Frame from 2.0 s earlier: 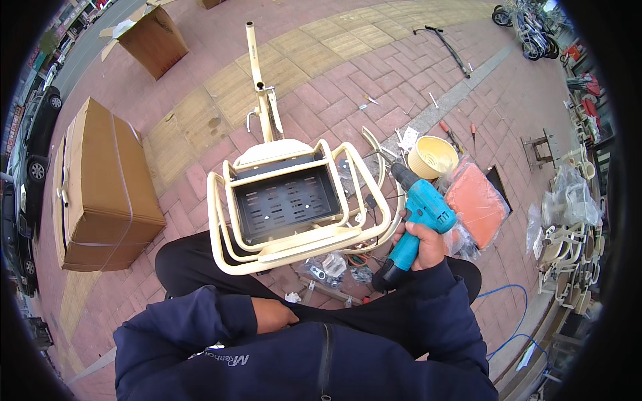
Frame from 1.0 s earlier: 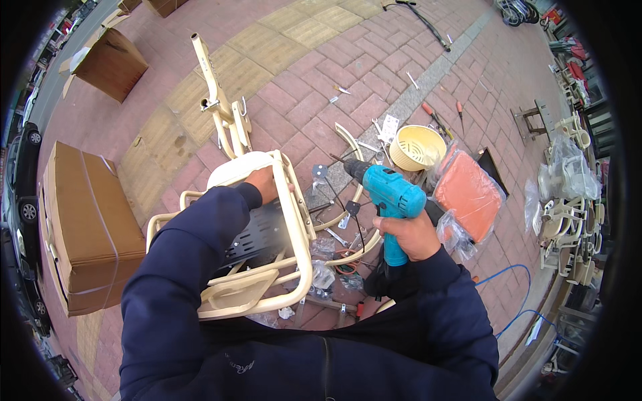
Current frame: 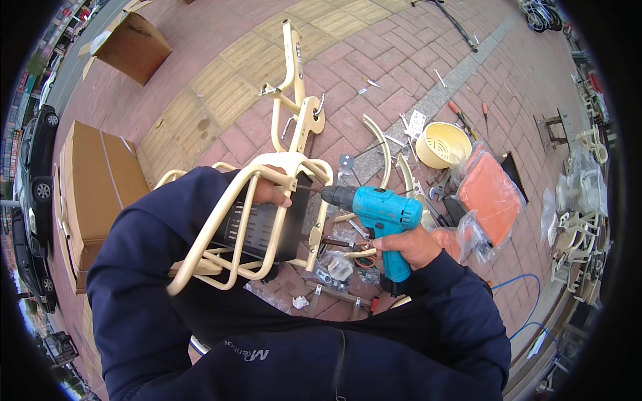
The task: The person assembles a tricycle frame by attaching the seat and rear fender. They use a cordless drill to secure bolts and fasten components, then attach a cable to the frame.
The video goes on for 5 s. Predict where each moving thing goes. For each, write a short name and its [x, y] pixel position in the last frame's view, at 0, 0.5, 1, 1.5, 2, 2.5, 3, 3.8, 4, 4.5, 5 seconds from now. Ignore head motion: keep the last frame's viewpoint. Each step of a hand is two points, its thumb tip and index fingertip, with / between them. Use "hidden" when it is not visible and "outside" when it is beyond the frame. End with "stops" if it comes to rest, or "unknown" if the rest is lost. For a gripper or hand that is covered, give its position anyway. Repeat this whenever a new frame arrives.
teal cordless drill: [384, 213] [382, 211] [385, 198] [384, 197] [384, 196] [384, 199] [397, 187] [393, 195] [370, 215] [365, 216] [341, 67]
cream tricycle frame with seat: [269, 206] [268, 205] [269, 206] [267, 206] [267, 206] [268, 207] [268, 197] [248, 222] [258, 232] [270, 219] [248, 175]
left hand: [289, 206]/[291, 192] [289, 206]/[289, 189] [290, 207]/[289, 192] [285, 208]/[285, 192] [286, 206]/[283, 193] [284, 206]/[281, 192] [251, 204]/[248, 187] [196, 309]/[181, 279] [198, 281]/[195, 251] [194, 201]/[193, 202] [187, 203]/[191, 211]
right hand: [377, 245]/[369, 220] [373, 243]/[367, 219] [382, 227]/[373, 221] [380, 226]/[372, 219] [380, 225]/[372, 221] [379, 228]/[370, 221] [391, 219]/[380, 204] [383, 220]/[366, 206] [364, 244]/[343, 228] [353, 252]/[334, 222] [338, 97]/[307, 84]

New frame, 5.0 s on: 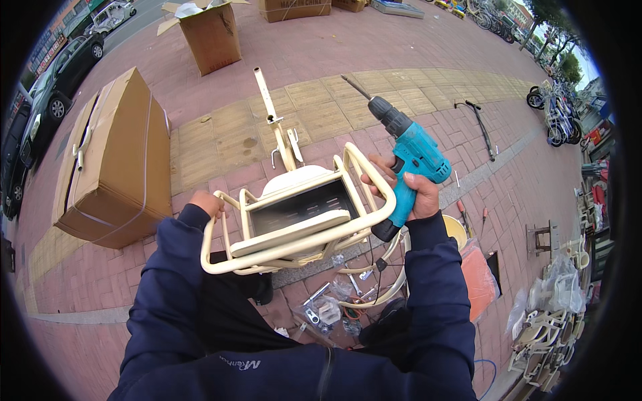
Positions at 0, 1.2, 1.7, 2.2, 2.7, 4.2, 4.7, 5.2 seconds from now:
teal cordless drill: [416, 158] [475, 229] [448, 245] [455, 160] [407, 106] [333, 312] [304, 313] [298, 314]
cream tricycle frame with seat: [298, 206] [365, 196] [356, 197] [352, 191] [328, 206] [341, 211] stops
left hand: [222, 205]/[221, 213] [352, 193]/[343, 184] [339, 195]/[325, 190] [366, 177]/[358, 172] [335, 162]/[324, 165] [353, 200]/[327, 216] stops
right hand: [409, 178]/[387, 159] [461, 237]/[463, 216] [431, 252]/[444, 226] [440, 169]/[445, 158] [396, 129]/[397, 114] [337, 315]/[343, 312] [318, 316]/[330, 306] [306, 318]/[327, 312]

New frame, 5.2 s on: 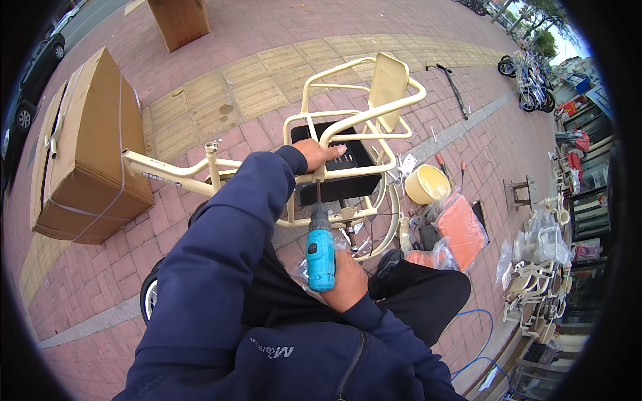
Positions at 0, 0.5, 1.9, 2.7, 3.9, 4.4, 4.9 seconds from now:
teal cordless drill: [320, 256] [320, 255] [328, 256] [321, 289] stops
cream tricycle frame with seat: [334, 160] [332, 162] [329, 156] [307, 141] [312, 137] [320, 143] [320, 143]
cream fender with black stays: [393, 216] [393, 216] [393, 216] [393, 216] [420, 210] [467, 203] [404, 93]
left hand: [348, 149]/[318, 167] [345, 152]/[328, 164] [330, 136]/[310, 148] [288, 103]/[282, 118] [305, 82]/[278, 68] [406, 210]/[407, 191] [376, 138]/[384, 159]
right hand: [313, 273]/[334, 263] [314, 273]/[333, 264] [316, 280]/[328, 259] [326, 289]/[324, 287] [406, 221]/[408, 225] [433, 223]/[438, 229] [417, 209]/[414, 211]

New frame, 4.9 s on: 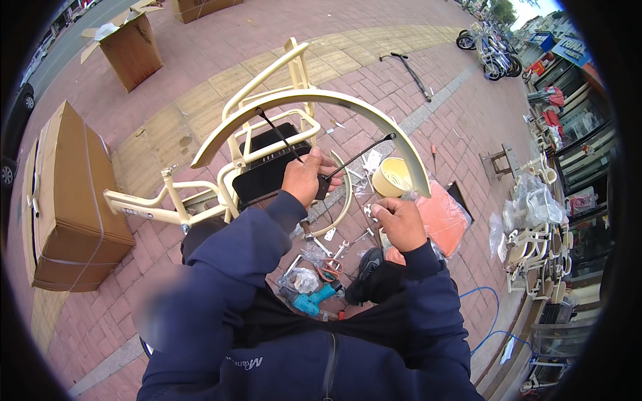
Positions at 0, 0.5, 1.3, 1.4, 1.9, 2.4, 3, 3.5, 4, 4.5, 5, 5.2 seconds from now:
cream fender with black stays: [321, 96] [333, 100] [343, 92] [357, 104] [374, 116] [370, 120] [331, 101] [332, 102] [299, 99] [279, 114] [274, 123] [274, 124]
cream fender with black stays: [348, 190] [348, 190] [348, 190] [353, 169] [364, 160] [358, 166] stops
left hand: [315, 145]/[330, 165] [331, 159]/[342, 173] [244, 116]/[263, 128] [242, 118]/[259, 129] [237, 115]/[253, 128] [237, 115]/[253, 129] [237, 116]/[254, 130] [237, 117]/[253, 130] [226, 117]/[241, 130] [221, 119]/[236, 132] stops
right hand: [374, 209]/[372, 211] [331, 200]/[334, 209] [318, 233]/[317, 243] [323, 233]/[323, 242] [360, 218]/[366, 219] [306, 239]/[305, 241] [303, 242]/[303, 242] [324, 246]/[323, 245] [295, 207]/[296, 208] [292, 195]/[292, 196] stops

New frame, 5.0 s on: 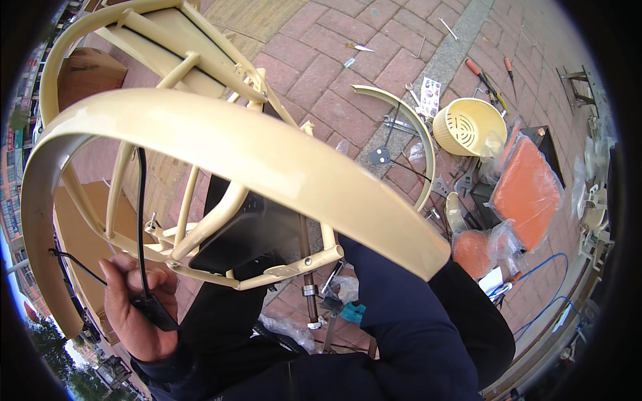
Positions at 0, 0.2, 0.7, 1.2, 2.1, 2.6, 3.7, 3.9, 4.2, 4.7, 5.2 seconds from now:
cream fender with black stays: [216, 130] [215, 132] [224, 73] [232, 67] [209, 67] [131, 123] [235, 150] [207, 117] [171, 106] [195, 120] [186, 121]
small metal bolts and nuts: hidden hidden [366, 212] hidden hidden hidden hidden hidden hidden [336, 225] [328, 250]
left hand: [96, 264]/[124, 260] [97, 263]/[124, 260] [96, 265]/[124, 262] [101, 262]/[131, 256] [105, 266]/[140, 258] [192, 230]/[241, 214] [296, 220]/[289, 217] [271, 202]/[258, 192] [249, 182]/[233, 174] [270, 200]/[259, 185] [255, 197]/[256, 182]
right hand: [320, 167]/[319, 168] [317, 166]/[317, 167] [362, 212]/[356, 215] [347, 221]/[347, 220] [359, 220]/[361, 221] [366, 221]/[360, 216] [293, 203]/[306, 203] [291, 221]/[300, 207] [282, 269]/[287, 248] [331, 216]/[319, 207] [315, 227]/[310, 231]

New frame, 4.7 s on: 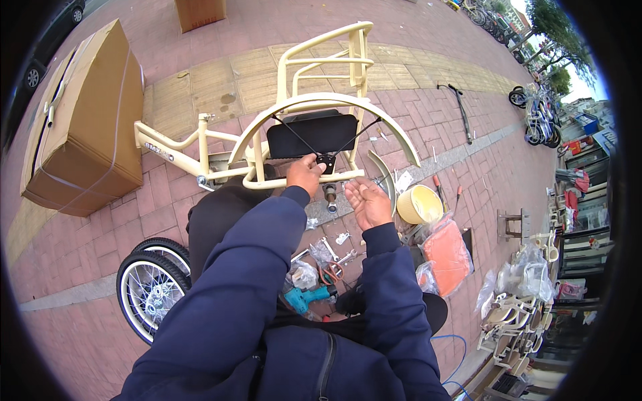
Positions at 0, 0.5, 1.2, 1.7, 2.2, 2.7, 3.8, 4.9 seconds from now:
cream fender with black stays: [323, 100] [322, 97] [322, 95] [322, 93] [323, 97] [322, 97] [322, 87] [322, 84]
small metal bolts and nuts: [359, 192] [353, 201] [347, 193] [350, 189] [352, 190] [349, 189] [384, 214] [351, 260]
left hand: [324, 166]/[315, 157] [320, 157]/[317, 154] [319, 157]/[317, 155] [320, 156]/[318, 153] [321, 160]/[317, 158] [319, 160]/[318, 160] [312, 153]/[311, 154] [306, 153]/[306, 155]
right hand: [362, 185]/[356, 179] [356, 183]/[350, 185] [348, 191]/[346, 182] [353, 188]/[348, 180] [354, 191]/[351, 181] [350, 193]/[346, 179] [394, 209]/[381, 202] [352, 255]/[350, 253]

